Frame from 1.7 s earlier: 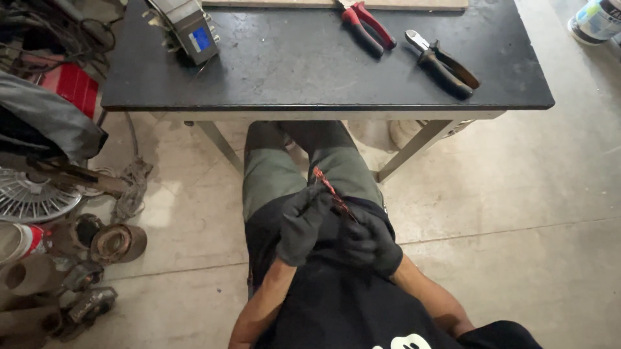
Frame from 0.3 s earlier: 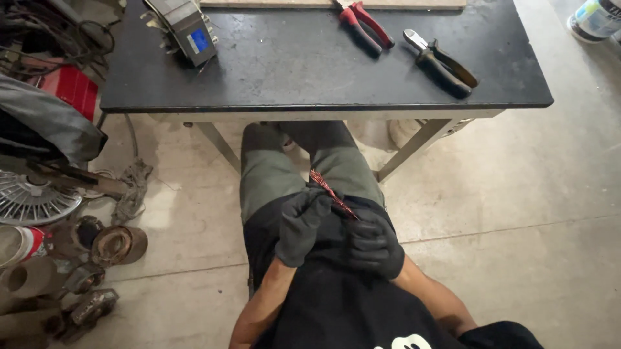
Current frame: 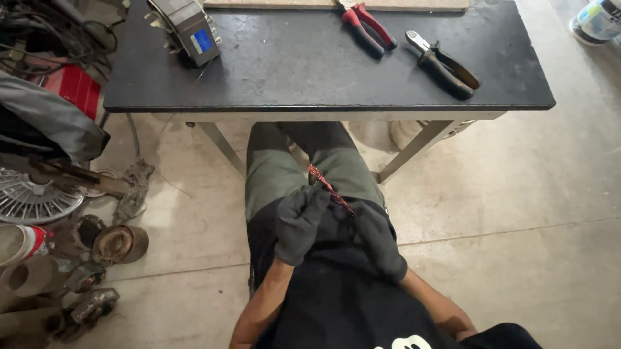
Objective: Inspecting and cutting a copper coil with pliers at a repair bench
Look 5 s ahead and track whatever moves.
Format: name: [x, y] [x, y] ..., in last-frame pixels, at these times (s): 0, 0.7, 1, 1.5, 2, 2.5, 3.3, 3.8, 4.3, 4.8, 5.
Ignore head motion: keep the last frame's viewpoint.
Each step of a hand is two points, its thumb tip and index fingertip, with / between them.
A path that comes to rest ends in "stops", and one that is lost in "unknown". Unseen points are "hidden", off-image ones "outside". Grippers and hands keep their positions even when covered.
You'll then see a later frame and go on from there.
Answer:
copper wire bundle: [332, 191] [341, 198] [334, 192] [333, 204] [334, 200] [332, 203] [331, 203] [328, 197] [330, 203] stops
left hand: [324, 192]/[327, 194] [328, 194]/[333, 196] [336, 187]/[339, 191] [334, 199]/[335, 205] [335, 199]/[335, 204] [339, 205]/[335, 208] [330, 197]/[329, 208] [332, 197]/[331, 200] [331, 199]/[332, 208] [334, 198]/[333, 205] [337, 197]/[335, 203]
right hand: [338, 218]/[339, 212] [334, 234]/[341, 217] [334, 243]/[343, 222] [342, 238]/[345, 220] [349, 224]/[347, 228] [337, 225]/[333, 215] [344, 233]/[339, 244] [337, 224]/[331, 212] [327, 232]/[333, 213] [342, 223]/[334, 223] [345, 222]/[338, 223]

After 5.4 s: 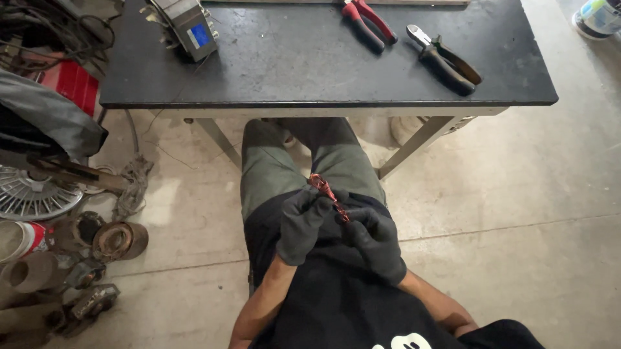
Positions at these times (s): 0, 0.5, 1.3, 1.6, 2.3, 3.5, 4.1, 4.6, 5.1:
right hand: [350, 220]/[345, 213] [341, 221]/[337, 211] [360, 219]/[347, 232] [352, 218]/[346, 228] [344, 217]/[336, 204] [353, 225]/[351, 249] [343, 222]/[338, 221] [340, 211]/[335, 204] [340, 217]/[334, 209]

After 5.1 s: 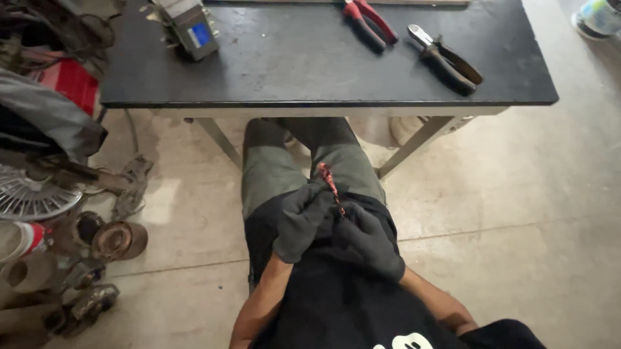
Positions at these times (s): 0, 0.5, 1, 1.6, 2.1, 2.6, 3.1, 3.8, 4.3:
right hand: [342, 217]/[335, 208] [347, 223]/[354, 243] [352, 230]/[346, 213] [335, 229]/[337, 210] [341, 225]/[336, 222] [343, 224]/[340, 226] [383, 245]/[360, 253] [340, 218]/[335, 208] [344, 228]/[343, 222]

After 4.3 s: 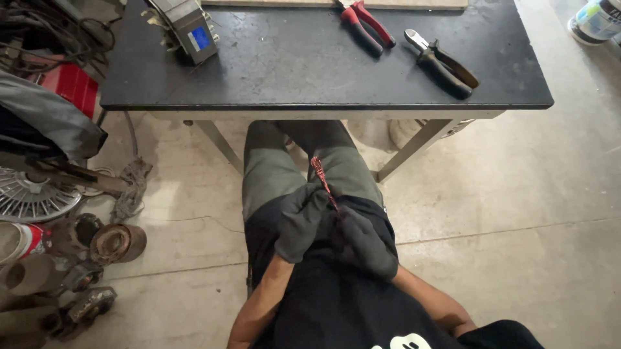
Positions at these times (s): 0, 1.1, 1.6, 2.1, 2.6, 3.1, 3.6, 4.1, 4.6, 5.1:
copper wire bundle: [327, 188] [335, 202] [332, 192] [338, 198] [334, 194] [338, 202] [336, 195] [331, 194] [335, 193] [336, 196]
left hand: [325, 188]/[331, 195] [323, 191]/[331, 194] [327, 192]/[331, 195] [330, 200]/[335, 201] [331, 195]/[333, 192] [335, 200]/[339, 203] [335, 196]/[337, 198] [331, 194]/[333, 201] [337, 192]/[339, 199] [334, 197]/[336, 201]
right hand: [341, 229]/[341, 223] [339, 215]/[331, 205] [336, 225]/[333, 212] [354, 220]/[361, 239] [340, 224]/[336, 219] [344, 216]/[337, 224] [345, 219]/[338, 215] [344, 221]/[335, 223] [343, 217]/[338, 214] [341, 233]/[338, 236]

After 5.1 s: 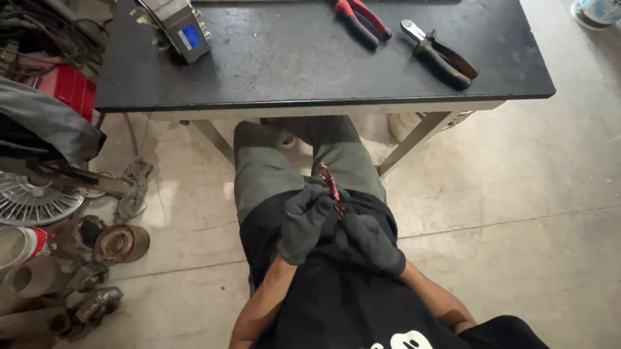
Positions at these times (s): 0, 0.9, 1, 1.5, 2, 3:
right hand: [340, 229]/[337, 231] [337, 216]/[331, 202] [334, 216]/[329, 201] [337, 225]/[334, 205] [335, 220]/[331, 207] [348, 223]/[339, 230]

